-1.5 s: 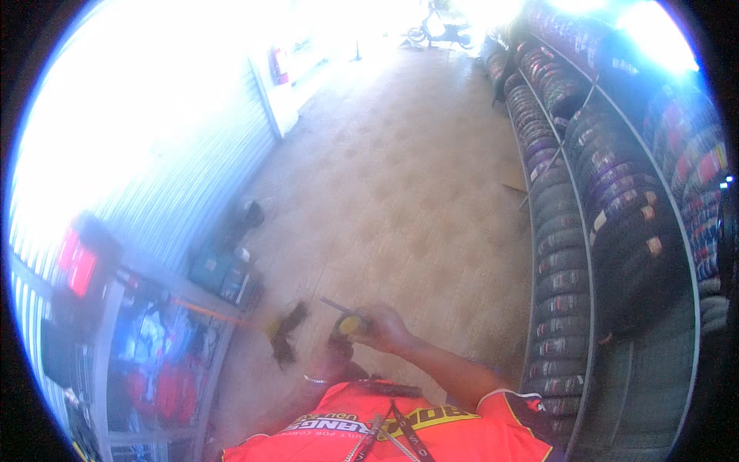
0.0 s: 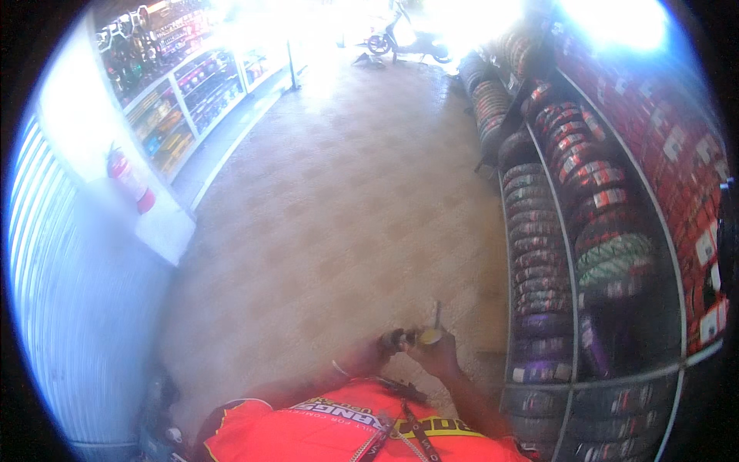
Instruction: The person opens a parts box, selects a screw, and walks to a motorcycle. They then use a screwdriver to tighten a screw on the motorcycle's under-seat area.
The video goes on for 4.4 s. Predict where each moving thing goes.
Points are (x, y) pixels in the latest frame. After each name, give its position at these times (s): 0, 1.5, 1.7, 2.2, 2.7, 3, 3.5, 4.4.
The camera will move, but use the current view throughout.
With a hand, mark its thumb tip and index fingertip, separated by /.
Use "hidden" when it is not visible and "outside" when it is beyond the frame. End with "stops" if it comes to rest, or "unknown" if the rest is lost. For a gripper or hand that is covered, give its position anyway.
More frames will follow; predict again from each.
green-handled screwdriver: (436, 319) (457, 90) (448, 78) (451, 65) (454, 57) (455, 53) hidden hidden
small round yellow tin: (430, 337) (450, 95) (445, 81) (450, 67) (453, 58) (454, 54) (453, 47) (445, 29)
small black part: (398, 340) (444, 96) (439, 82) (451, 81) (457, 80) (449, 55) (449, 47) (442, 31)
left hand: (390, 357)/(395, 348) (419, 102)/(422, 104) (417, 93)/(419, 96) (421, 78)/(422, 81) (416, 69)/(417, 70) (422, 58)/(422, 59) (423, 52)/(423, 54) (425, 41)/(425, 42)
right hand: (402, 348)/(410, 337) (447, 96)/(451, 95) (442, 82)/(444, 82) (454, 80)/(457, 82) (457, 78)/(462, 81) (451, 54)/(455, 56) (450, 47)/(453, 47) (443, 31)/(445, 31)

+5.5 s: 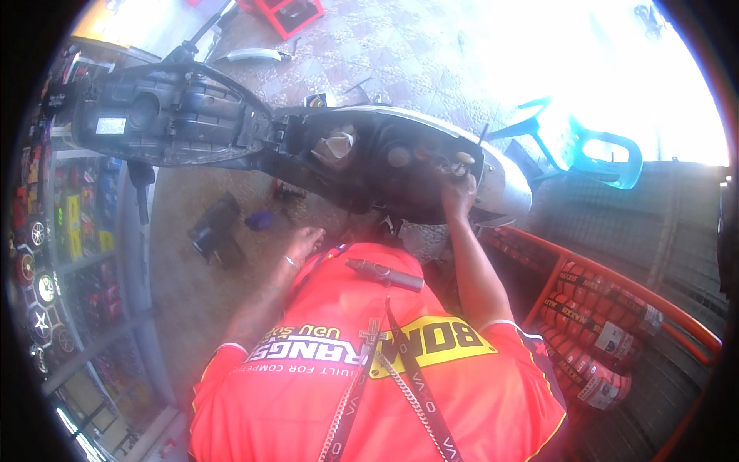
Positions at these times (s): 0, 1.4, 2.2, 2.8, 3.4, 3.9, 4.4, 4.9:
green-handled screwdriver: (480, 141) (471, 204) (345, 207) (350, 211) (347, 192) (342, 161) (376, 174) (363, 171)
left hand: (321, 230)/(323, 235) (322, 206)/(323, 212) (318, 170)/(329, 171) (323, 168)/(333, 170) (328, 161)/(338, 160) (338, 156)/(345, 157) (362, 175)/(361, 178) (359, 183)/(364, 183)
right hand: (439, 169)/(454, 175) (495, 172)/(508, 159) (355, 224)/(363, 214) (359, 232)/(368, 220) (362, 214)/(364, 193) (362, 175)/(358, 158) (363, 164)/(362, 160) (347, 159)/(353, 162)

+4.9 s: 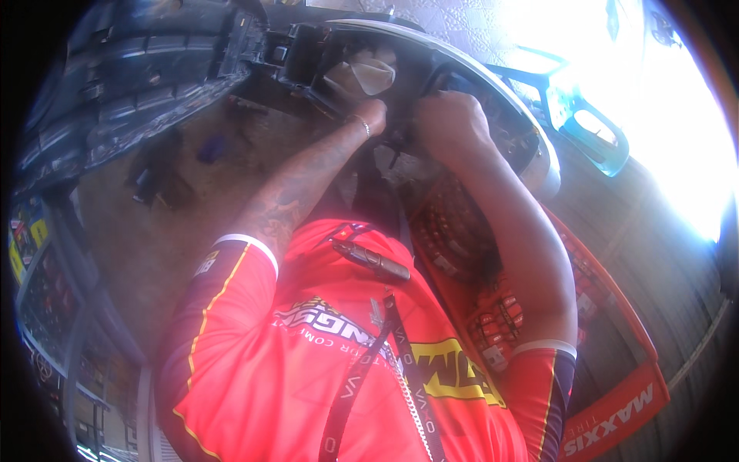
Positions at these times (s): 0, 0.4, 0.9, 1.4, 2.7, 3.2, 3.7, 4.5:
green-handled screwdriver: (406, 120) (389, 115) (389, 112) (388, 117) (414, 126) (399, 135) (397, 133) (395, 124)
left hand: (377, 119)/(380, 118) (378, 117)/(380, 116) (379, 123)/(378, 121) (383, 124)/(375, 123) stops
right hand: (427, 127)/(432, 130) (405, 119)/(406, 114) (404, 120)/(403, 106) (403, 128)/(403, 114) (421, 129)/(426, 126) (425, 142)/(427, 140) (418, 150)/(416, 140) (402, 133)/(406, 130)

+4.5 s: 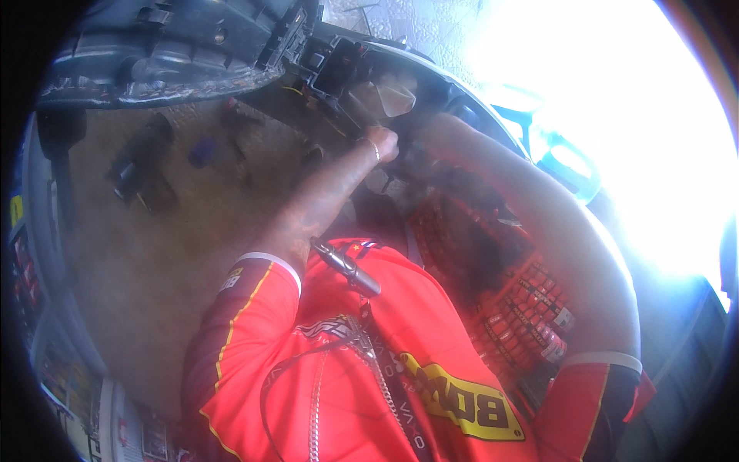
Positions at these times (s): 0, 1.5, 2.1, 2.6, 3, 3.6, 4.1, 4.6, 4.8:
right hand: (425, 154)/(426, 152) (412, 157)/(410, 151) (415, 150)/(414, 145) (415, 163)/(417, 156) (410, 153)/(407, 148) (423, 162)/(422, 155) (421, 158)/(421, 153) (419, 167)/(418, 158) (420, 160)/(420, 153)

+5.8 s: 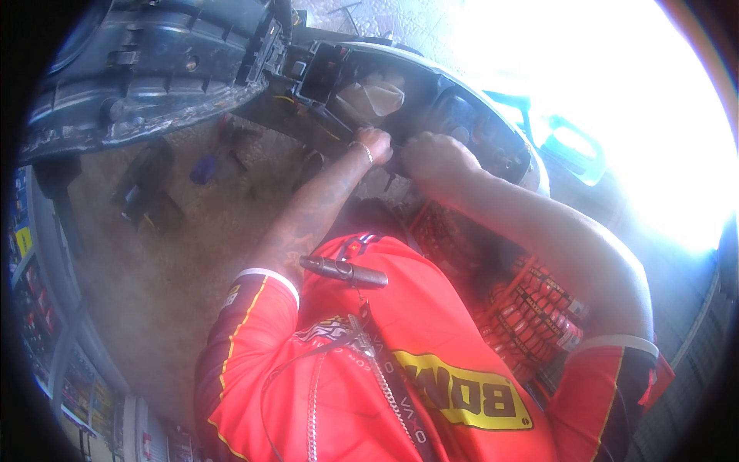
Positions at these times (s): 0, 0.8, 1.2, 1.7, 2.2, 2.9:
green-handled screwdriver: (398, 152) hidden hidden hidden (452, 210) (387, 234)
left hand: (385, 147)/(382, 147) (385, 147)/(381, 146) (388, 152)/(381, 145) (386, 151)/(382, 140) (357, 150)/(340, 120) (294, 250)/(263, 238)
right hand: (417, 169)/(420, 161) (414, 168)/(415, 160) (409, 161)/(410, 157) (402, 162)/(404, 155) (476, 243)/(478, 237) (400, 239)/(406, 226)

